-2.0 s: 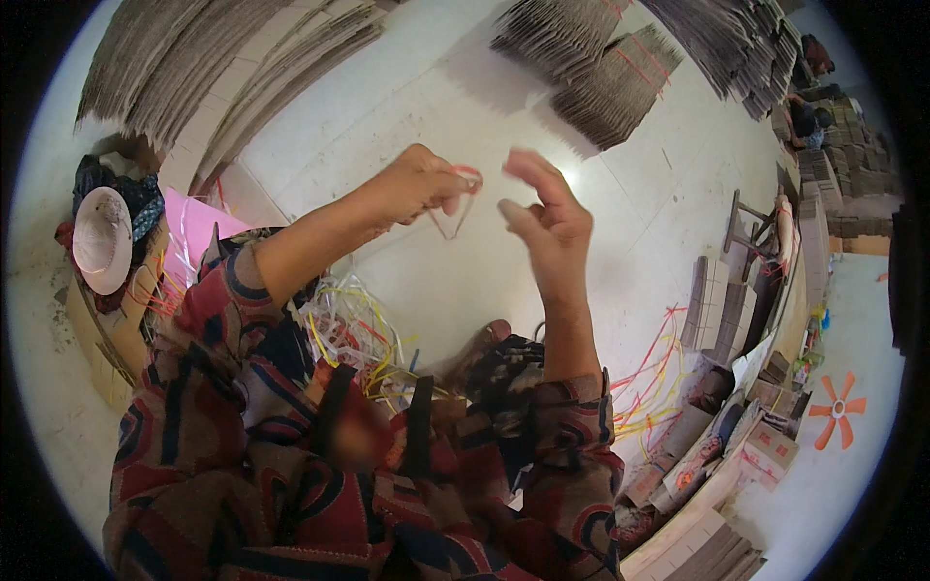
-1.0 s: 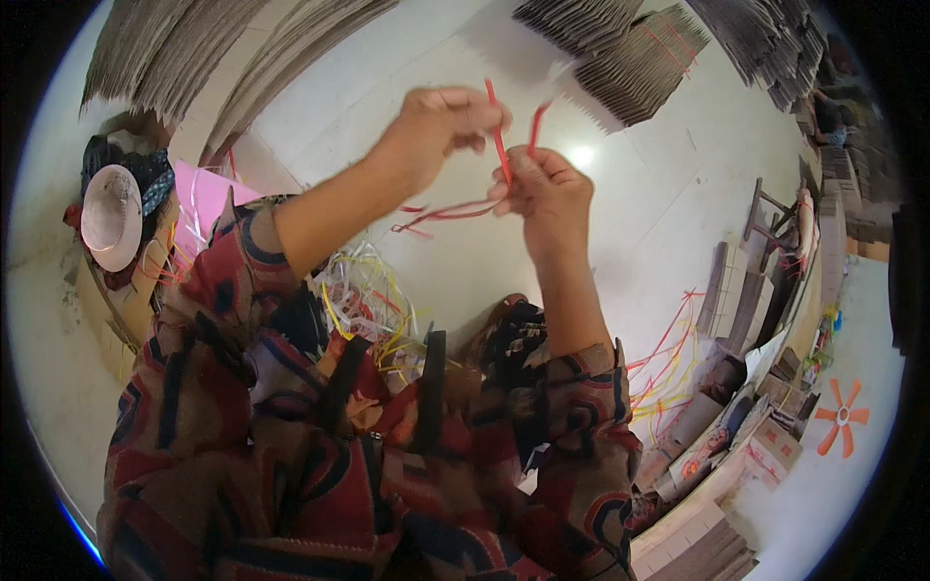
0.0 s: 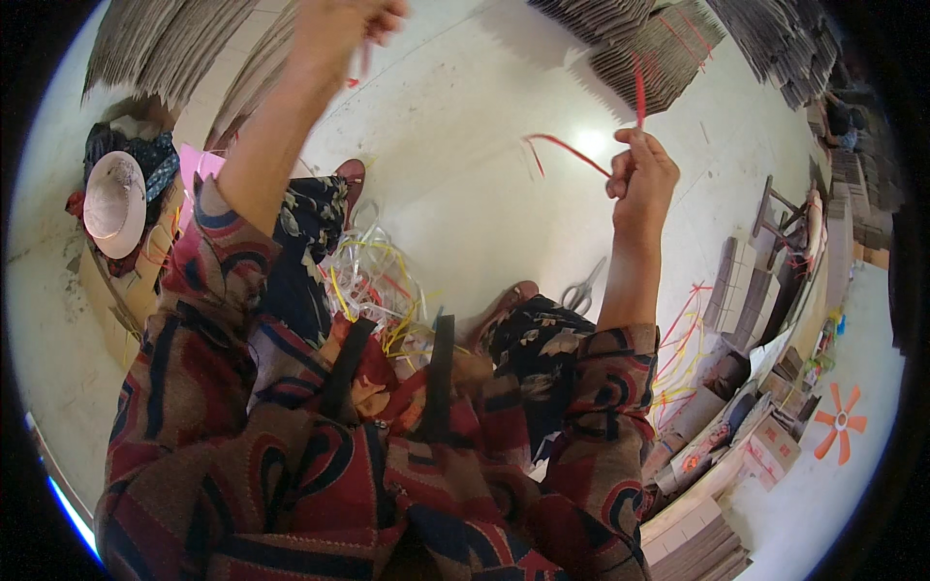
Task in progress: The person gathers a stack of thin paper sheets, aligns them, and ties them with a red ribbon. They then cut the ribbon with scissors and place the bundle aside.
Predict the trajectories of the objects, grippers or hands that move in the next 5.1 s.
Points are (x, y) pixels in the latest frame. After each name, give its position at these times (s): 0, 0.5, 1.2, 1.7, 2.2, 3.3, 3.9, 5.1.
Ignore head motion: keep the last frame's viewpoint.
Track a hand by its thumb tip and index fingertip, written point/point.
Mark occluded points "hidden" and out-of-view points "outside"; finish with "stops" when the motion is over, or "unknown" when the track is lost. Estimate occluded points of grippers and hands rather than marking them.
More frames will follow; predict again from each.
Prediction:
red plastic ribbon: (589, 160) (541, 80) (511, 88) (542, 142) (556, 163) (540, 127) (554, 134) (542, 154)
left hand: outside/(412, 1) (520, 79)/(528, 69) (501, 59)/(499, 69) (550, 136)/(548, 145) (553, 168)/(547, 175) (525, 112)/(526, 123) (540, 119)/(544, 128) (530, 165)/(537, 165)
right hand: (637, 132)/(618, 138) (555, 132)/(539, 150) (556, 143)/(549, 130) (557, 129)/(556, 123) (570, 133)/(562, 138) (554, 147)/(537, 147) (570, 133)/(552, 158) (545, 155)/(574, 189)

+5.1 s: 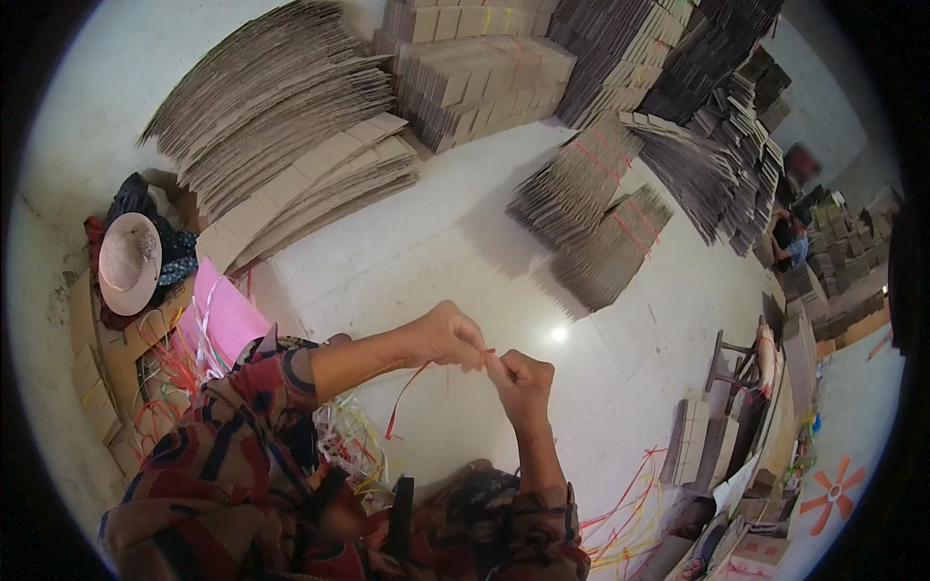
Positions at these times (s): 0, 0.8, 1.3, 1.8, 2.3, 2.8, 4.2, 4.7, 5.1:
red plastic ribbon: (487, 354) (447, 360) (466, 358) (464, 381) (459, 381) (465, 319) (474, 338) stops
left hand: (477, 362)/(483, 362) (434, 356)/(438, 357) (442, 341)/(454, 346) (455, 388)/(459, 380) (426, 371)/(418, 367) (373, 261)/(372, 260) (198, 450)/(198, 448) (223, 452)/(222, 443) (224, 454)/(221, 443)
right hand: (489, 355)/(509, 379) (456, 364)/(472, 387) (494, 367)/(510, 387) (490, 371)/(501, 390) (493, 378)/(507, 394) (562, 379)/(566, 383) (424, 394)/(417, 376) (401, 451)/(401, 446) (409, 436)/(410, 436)

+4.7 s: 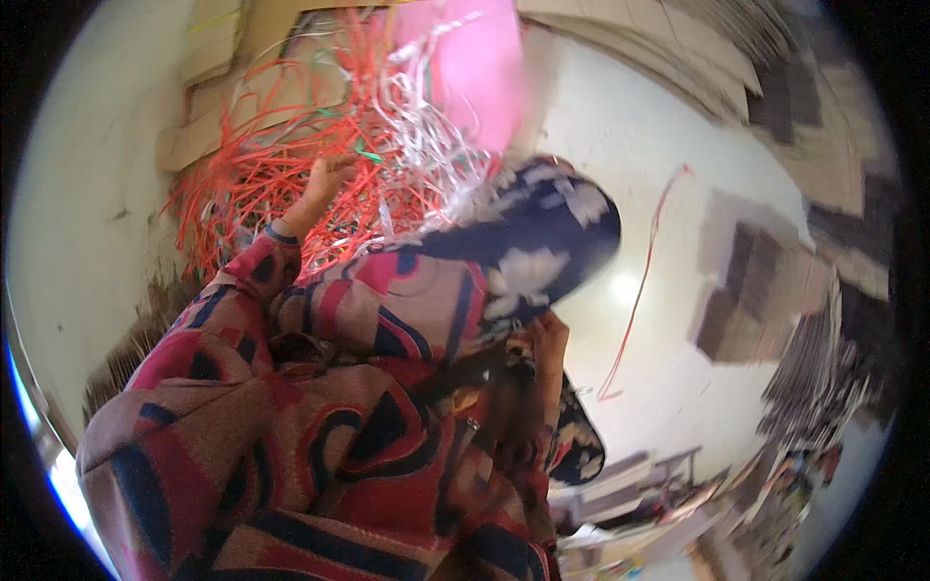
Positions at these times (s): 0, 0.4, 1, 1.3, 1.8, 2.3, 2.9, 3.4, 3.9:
red plastic ribbon: hidden hidden hidden hidden hidden hidden hidden (326, 149) (347, 199)
yellow plastic ribbon: (508, 278) (508, 278) (508, 278) (489, 271) (529, 294) (534, 322) hidden hidden hidden
left hand: (350, 173)/(354, 161) (346, 173)/(350, 159) (331, 172)/(335, 159) (332, 166)/(336, 154) (357, 146)/(362, 135) (263, 193)/(266, 190) (323, 191)/(320, 167) (326, 158)/(328, 135) (418, 277)/(446, 262)
right hand: (530, 316)/(531, 310) (534, 301)/(532, 299) (520, 284)/(518, 284) (499, 272)/(495, 264) (585, 271)/(571, 277) (602, 315)/(598, 316) (607, 302)/(604, 299) (596, 309)/(592, 304) (421, 305)/(443, 257)

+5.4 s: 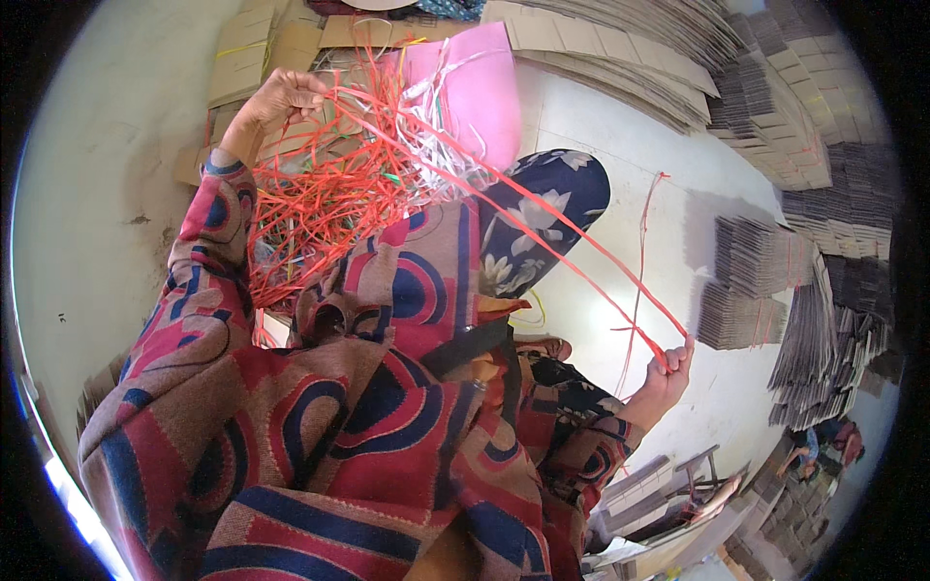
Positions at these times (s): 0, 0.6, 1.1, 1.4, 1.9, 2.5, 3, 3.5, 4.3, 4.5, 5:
red plastic ribbon: (538, 203) (639, 255) (643, 315) (656, 305) (647, 264) (661, 280) (662, 275) (655, 272) (643, 281) (634, 281) (629, 278)
left hand: (320, 97)/(326, 92) (265, 62)/(271, 60) (364, 94)/(380, 70) (601, 321)/(641, 277) (636, 267)/(639, 268) (649, 269)/(643, 268) (650, 264)/(647, 263) (625, 267)/(632, 260) (622, 265)/(637, 260) (612, 261)/(626, 264) (629, 277)/(637, 266)
right hand: (690, 351)/(692, 337) (696, 350)/(699, 336) (704, 318)/(709, 291) (716, 322)/(728, 293) (686, 305)/(688, 284) (666, 307)/(672, 289) (659, 285)/(658, 271) (656, 278)/(654, 271) (637, 285)/(640, 274) (637, 290)/(631, 280) (639, 286)/(636, 286)

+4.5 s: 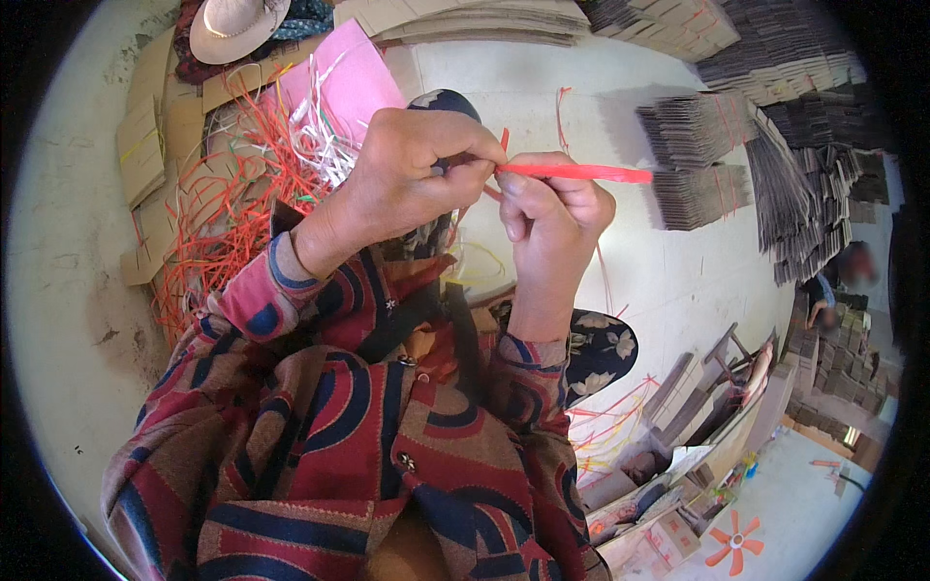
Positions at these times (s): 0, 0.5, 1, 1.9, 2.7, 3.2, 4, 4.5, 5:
red plastic ribbon: (511, 168) (503, 167) (505, 165) (502, 144) (548, 187) (603, 185) (629, 175) (649, 157) (634, 136)
metal scissors: hidden hidden hidden hidden hidden (603, 335) (561, 338) (678, 274) (596, 217)
left hand: (479, 160)/(494, 155) (494, 162)/(505, 152) (490, 164)/(500, 150) (488, 150)/(485, 141) (523, 189)/(536, 159) (605, 147)/(604, 141) (624, 154)/(616, 151) (631, 137)/(632, 135) (618, 124)/(618, 122)
right hand: (520, 176)/(509, 169) (523, 172)/(519, 173) (522, 167)/(519, 173) (497, 165)/(509, 147) (551, 191)/(540, 185) (610, 352)/(609, 347) (553, 345)/(562, 350) (670, 286)/(661, 271) (589, 223)/(589, 219)

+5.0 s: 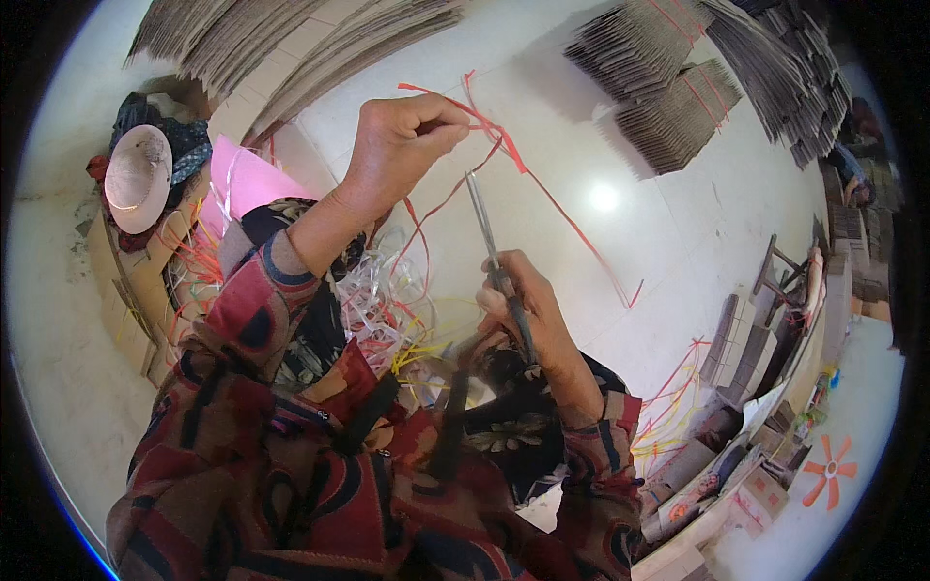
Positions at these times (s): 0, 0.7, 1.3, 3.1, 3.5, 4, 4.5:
red plastic ribbon: (497, 134) (513, 182) (511, 179) (617, 128) (611, 242) (535, 212) (514, 194)
metal scissors: (497, 269) (515, 241) (515, 245) hidden hidden hidden hidden
left hand: (463, 132)/(463, 129) (479, 174)/(485, 169) (489, 195)/(490, 189) unknown
right hand: (479, 293)/(490, 274) (498, 256)/(502, 254) (496, 265)/(503, 259) (686, 268)/(686, 266) (727, 405)/(730, 415) (645, 363)/(652, 372) (637, 361)/(641, 342)

